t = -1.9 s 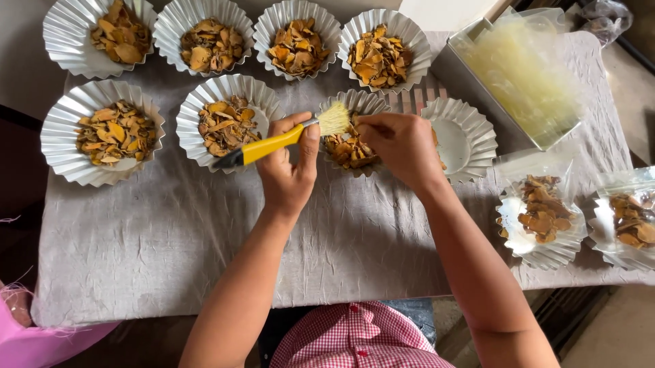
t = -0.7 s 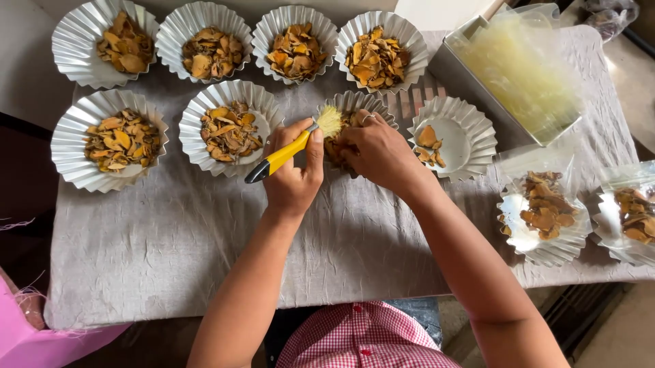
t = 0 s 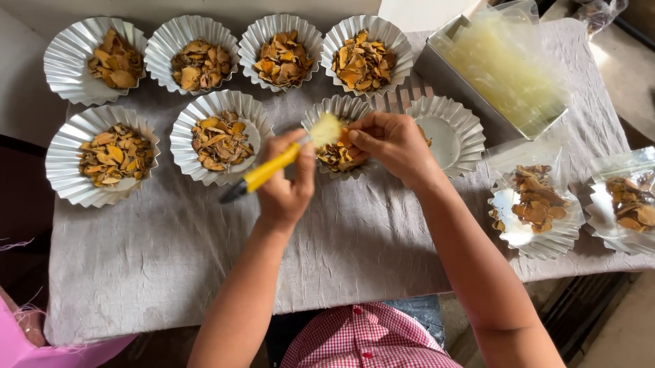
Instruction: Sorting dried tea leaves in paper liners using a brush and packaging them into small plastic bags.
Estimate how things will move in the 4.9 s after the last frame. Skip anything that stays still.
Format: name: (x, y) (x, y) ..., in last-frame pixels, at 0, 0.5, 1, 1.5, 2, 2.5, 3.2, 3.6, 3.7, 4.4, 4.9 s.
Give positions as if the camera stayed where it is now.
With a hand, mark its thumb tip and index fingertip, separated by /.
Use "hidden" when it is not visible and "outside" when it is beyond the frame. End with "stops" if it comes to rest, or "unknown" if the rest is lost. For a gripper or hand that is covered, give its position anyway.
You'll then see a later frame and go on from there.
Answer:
narrow dried orange slice: hidden hidden hidden hidden (354, 135) (389, 134) (433, 133) stops
right hand: (350, 135)/(350, 132) (394, 150)/(397, 135) (355, 160)/(363, 161) (352, 159)/(366, 162) (360, 146)/(355, 137) (430, 141)/(431, 135) (346, 137)/(345, 132) (350, 126)/(349, 122) (364, 125)/(363, 120) (348, 156)/(349, 156) (349, 160)/(349, 154)

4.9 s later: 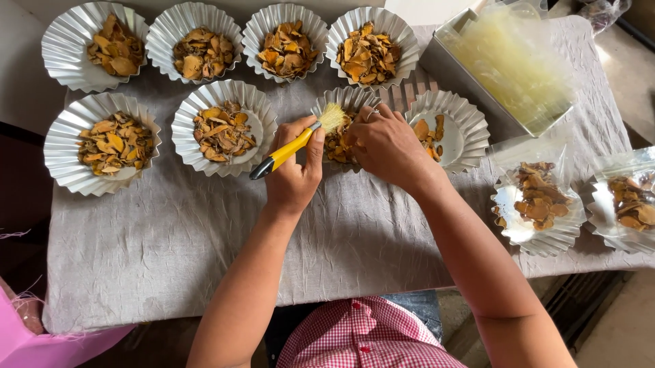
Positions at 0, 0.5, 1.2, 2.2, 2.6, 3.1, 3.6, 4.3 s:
yellow-handled brush: (297, 144) (314, 145) (288, 143) (299, 153) (291, 152) (316, 148) (298, 144) (285, 144)
round dried orange slice: hidden hidden hidden hidden hidden (362, 114) (401, 123) (453, 135)
left hand: (320, 132)/(314, 119) (333, 139)/(331, 133) (313, 130)/(306, 118) (322, 136)/(317, 127) (316, 133)/(308, 124) (337, 140)/(335, 130) (322, 133)/(317, 122) (312, 130)/(306, 116)
right hand: (353, 151)/(353, 146) (362, 125)/(360, 118) (363, 141)/(359, 138) (404, 134)/(405, 122) (346, 146)/(338, 140) (366, 116)/(353, 103) (408, 132)/(399, 120) (348, 132)/(348, 124)

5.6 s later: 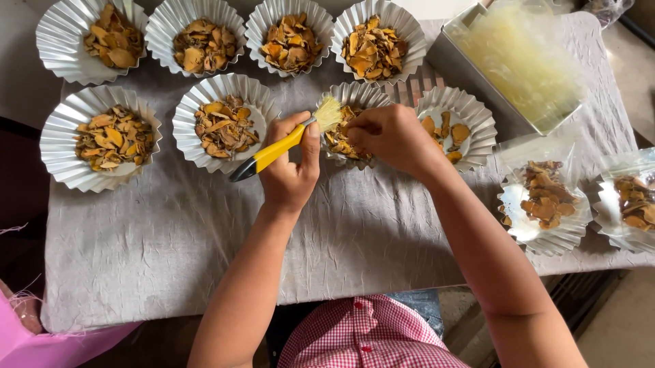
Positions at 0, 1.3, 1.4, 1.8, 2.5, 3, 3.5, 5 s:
yellow-handled brush: (287, 142) (302, 147) (311, 141) (316, 151) (291, 143) (297, 145) (296, 152) (285, 135)
left hand: (317, 128)/(311, 115) (327, 133)/(320, 121) (328, 131)/(323, 121) (341, 139)/(338, 130) (317, 126)/(309, 113) (322, 129)/(313, 117) (325, 135)/(319, 121) (312, 121)/(305, 109)
right hand: (348, 136)/(346, 132) (354, 136)/(355, 133) (355, 138)/(357, 136) (377, 114)/(375, 118) (362, 142)/(364, 130) (347, 138)/(347, 133) (366, 108)/(365, 103) (365, 124)/(361, 119)

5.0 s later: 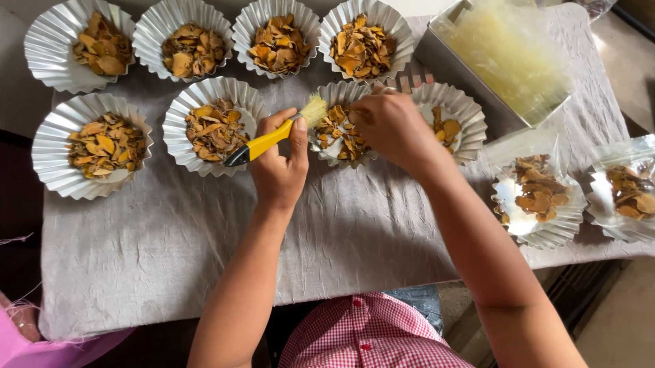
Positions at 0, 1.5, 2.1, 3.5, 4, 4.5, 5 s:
yellow-handled brush: (275, 136) (298, 136) (252, 133) (254, 132) (244, 133) stops
left hand: (302, 122)/(294, 110) (315, 127)/(309, 122) (270, 117)/(267, 109) stops
right hand: (356, 123)/(353, 118) (344, 142)/(343, 129) (308, 135)/(308, 126) (320, 134)/(320, 130) (366, 115)/(367, 105) (322, 140)/(318, 122) (322, 128)/(318, 121)

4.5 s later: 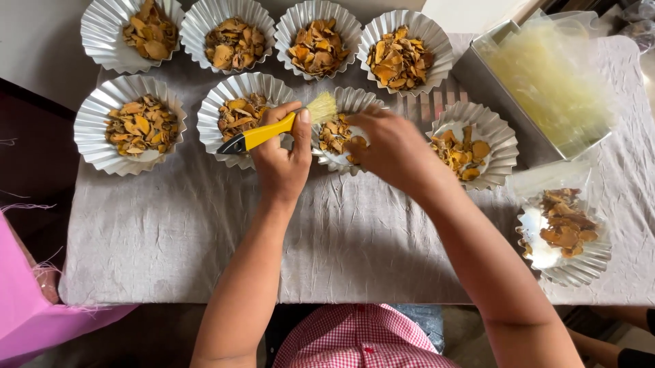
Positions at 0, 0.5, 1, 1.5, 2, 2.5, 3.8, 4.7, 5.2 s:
yellow-handled brush: (276, 129) (281, 128) (304, 135) (277, 129) (275, 127) (271, 128) (307, 130) (262, 122) (277, 121)
small dried orange slice: hidden hidden hidden hidden hidden hidden hidden (343, 112) (422, 118)
left hand: (305, 112)/(300, 102) (308, 115)/(303, 105) (328, 126)/(328, 118) (307, 114)/(303, 104) (304, 112)/(300, 101) (304, 116)/(303, 105) (325, 120)/(320, 109) (293, 116)/(299, 113) (302, 117)/(303, 116)
right hand: (349, 144)/(347, 125) (351, 132)/(347, 125) (373, 117)/(375, 110) (424, 124)/(428, 119) (335, 143)/(344, 135) (352, 118)/(357, 115) (349, 149)/(349, 129) (345, 114)/(343, 109) (420, 137)/(423, 125)

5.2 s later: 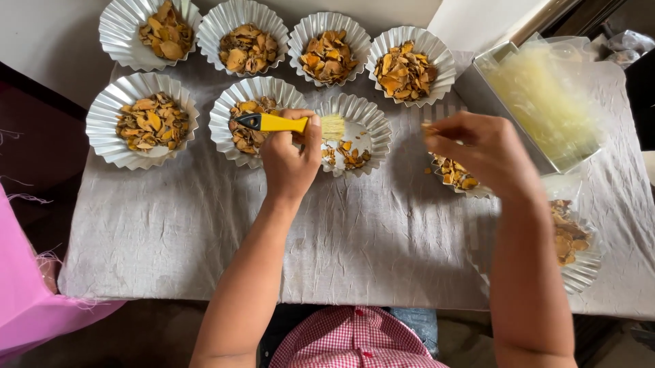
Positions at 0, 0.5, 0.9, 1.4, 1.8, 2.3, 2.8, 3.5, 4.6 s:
yellow-handled brush: (290, 124) (307, 128) (300, 125) (277, 120) (272, 120) (283, 121) (284, 120) (294, 135) (288, 131)
left hand: (313, 121)/(314, 120) (324, 125)/(321, 123) (314, 121)/(309, 118) (294, 114)/(294, 112) (298, 111)/(303, 109) (304, 115)/(303, 114) (301, 115)/(300, 112) (319, 126)/(318, 115) (307, 123)/(306, 117)
right hand: (425, 145)/(427, 133) (387, 149)/(390, 133) (339, 152)/(345, 131) (339, 153)/(342, 149) (340, 111)/(338, 105) (440, 132)/(429, 128) (395, 123)/(389, 119) (367, 115)/(368, 111) (411, 162)/(402, 139)

